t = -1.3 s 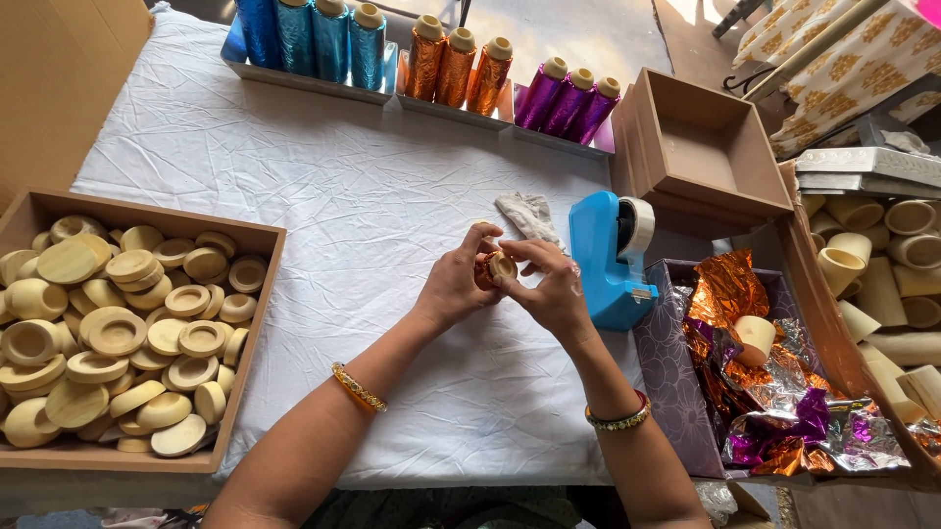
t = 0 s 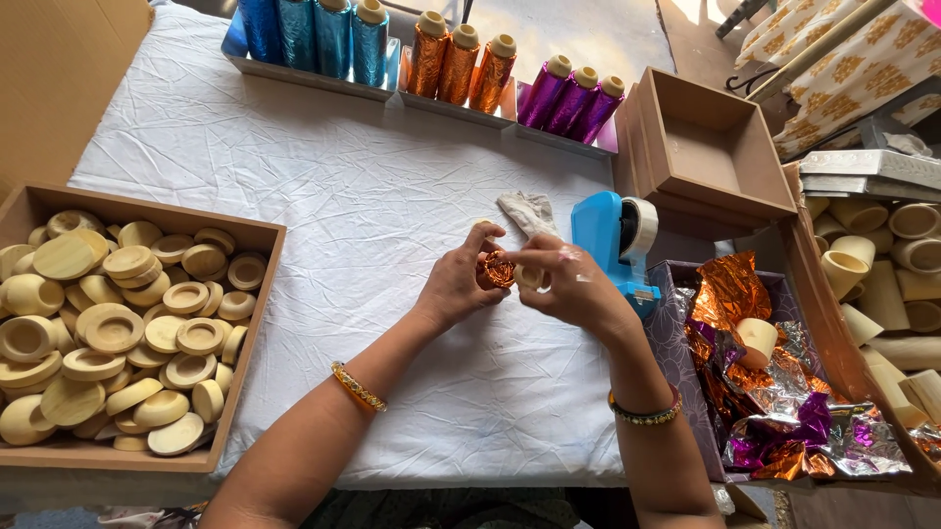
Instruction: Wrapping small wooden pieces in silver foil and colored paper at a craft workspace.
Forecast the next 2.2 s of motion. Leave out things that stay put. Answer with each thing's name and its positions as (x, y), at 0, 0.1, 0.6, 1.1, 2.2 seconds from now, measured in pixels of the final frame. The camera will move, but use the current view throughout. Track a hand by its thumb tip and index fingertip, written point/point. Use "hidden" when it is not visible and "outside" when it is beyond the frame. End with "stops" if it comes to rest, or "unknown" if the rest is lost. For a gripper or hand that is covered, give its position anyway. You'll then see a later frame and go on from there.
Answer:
small round wooden cap: (531, 275) (524, 258) (502, 265) stops
right hand: (518, 288)/(503, 259) (511, 272)/(504, 244) (498, 274)/(496, 252) (511, 262)/(510, 240) (506, 279)/(502, 250)

